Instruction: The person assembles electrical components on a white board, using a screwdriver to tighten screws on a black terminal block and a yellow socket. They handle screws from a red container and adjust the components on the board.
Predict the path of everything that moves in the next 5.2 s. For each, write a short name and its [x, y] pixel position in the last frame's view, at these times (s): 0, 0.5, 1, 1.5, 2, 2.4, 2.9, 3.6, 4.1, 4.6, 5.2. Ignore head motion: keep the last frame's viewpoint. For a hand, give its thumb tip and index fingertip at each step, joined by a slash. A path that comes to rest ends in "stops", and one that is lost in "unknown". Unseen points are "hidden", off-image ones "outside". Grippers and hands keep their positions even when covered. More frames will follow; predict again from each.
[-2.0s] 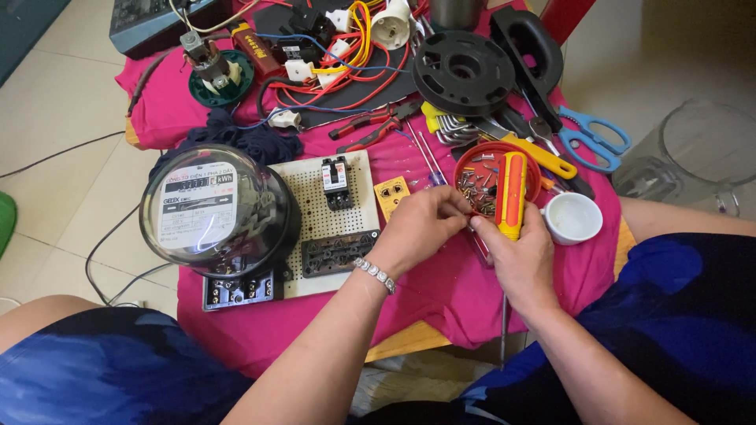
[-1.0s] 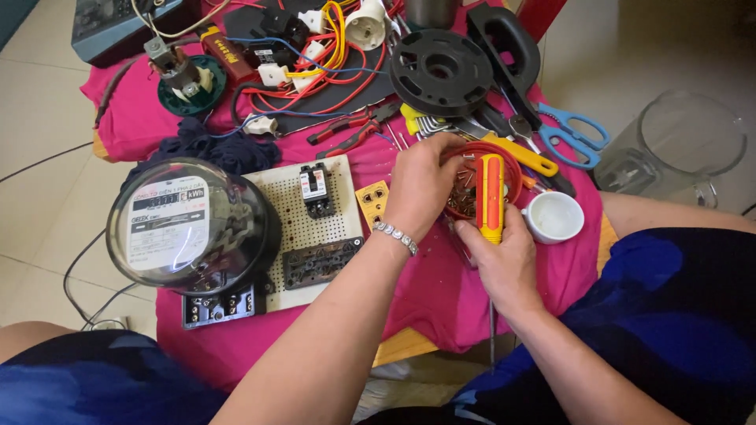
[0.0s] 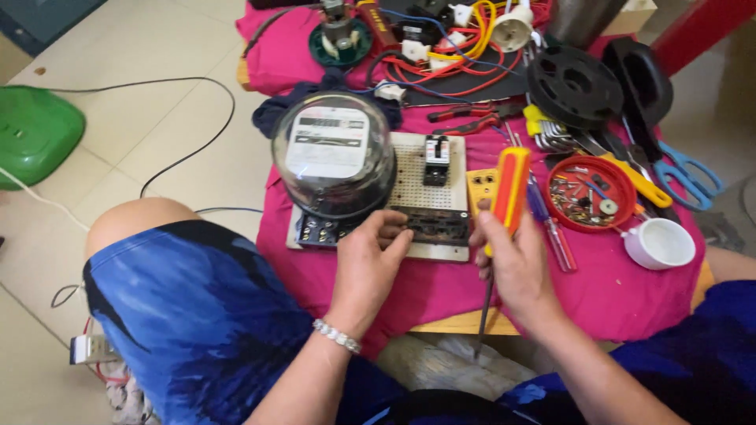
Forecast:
yellow and red screwdriver: [504, 216] [503, 200] [505, 198] [502, 202] [508, 196] [541, 173] [499, 125] [447, 121] [429, 125] [434, 124] [417, 124]
left hand: [410, 237]/[407, 223] [376, 238]/[380, 226] [373, 232]/[375, 226] [373, 235]/[375, 228] [379, 236]/[382, 225] [378, 241]/[376, 215] [372, 245]/[370, 198] stops
right hand: [484, 213]/[481, 211] [487, 193]/[481, 194] [486, 194]/[480, 194] [481, 199]/[476, 200] [496, 192]/[487, 191] [525, 172]/[522, 167] [473, 129]/[478, 98] [410, 145]/[423, 106] [386, 155]/[403, 110] [392, 149]/[406, 107] [384, 169]/[391, 130]

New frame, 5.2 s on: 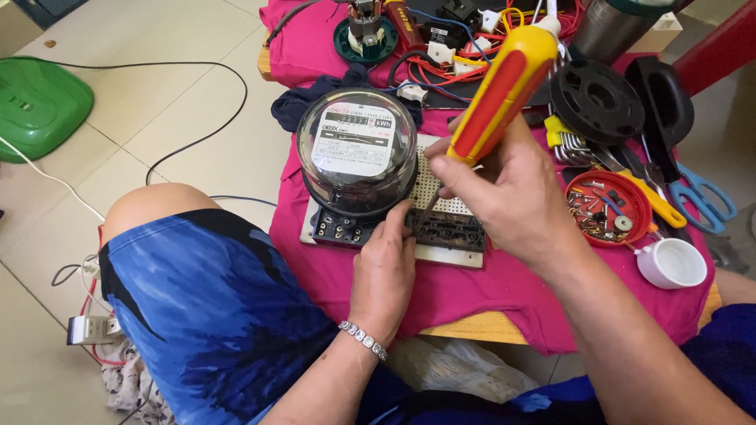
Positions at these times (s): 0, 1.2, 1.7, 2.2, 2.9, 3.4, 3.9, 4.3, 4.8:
yellow and red screwdriver: [482, 125] [470, 143] [435, 151] [412, 146] [418, 159] [422, 158] [428, 154] [406, 170] [439, 146]
left hand: [409, 246]/[407, 202] [413, 246]/[409, 205] [416, 244]/[411, 228] [417, 244]/[411, 227] [417, 243]/[412, 234] stops
right hand: [442, 166]/[453, 129] [428, 191]/[444, 144] [419, 200]/[429, 152] [410, 203]/[407, 163] [394, 207]/[422, 213] [407, 210]/[420, 211] [408, 215]/[419, 219] [409, 219]/[415, 226] [407, 212]/[418, 212]

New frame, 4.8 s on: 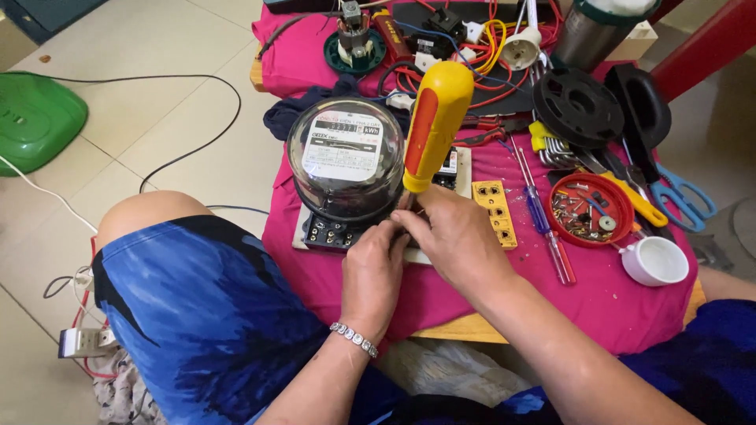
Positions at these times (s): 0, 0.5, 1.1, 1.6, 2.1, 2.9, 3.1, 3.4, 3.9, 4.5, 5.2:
yellow and red screwdriver: [426, 151] [400, 165] [386, 167] [420, 150] [413, 173] [409, 169] [405, 157] [402, 171] [412, 182] [407, 179] [403, 176]
right hand: [397, 215]/[408, 214] [399, 217]/[413, 226] [391, 223]/[406, 217] [414, 205]/[396, 124] [381, 212]/[405, 173] [403, 221]/[382, 184] [385, 208]/[394, 167] [400, 222]/[378, 164] [390, 230]/[386, 159] [403, 234]/[383, 178] [402, 221]/[376, 172]

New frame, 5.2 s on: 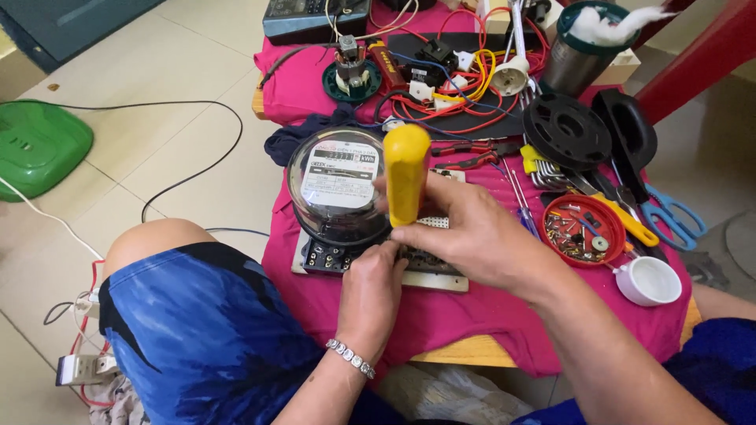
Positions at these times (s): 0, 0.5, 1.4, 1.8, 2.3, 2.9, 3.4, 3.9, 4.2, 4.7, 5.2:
yellow and red screwdriver: [404, 195] [417, 199] [404, 192] [400, 189] [398, 198] [413, 180] [412, 201] [403, 195] [405, 189] [414, 196] [404, 212]
right hand: [403, 238]/[378, 191] [404, 246]/[383, 182] [381, 235]/[399, 189] [390, 234]/[393, 187] [392, 242]/[401, 203] [392, 223]/[414, 178] [385, 246]/[403, 221] [386, 242]/[385, 179] [387, 238]/[398, 180] [393, 246]/[404, 199] [400, 252]/[377, 198]

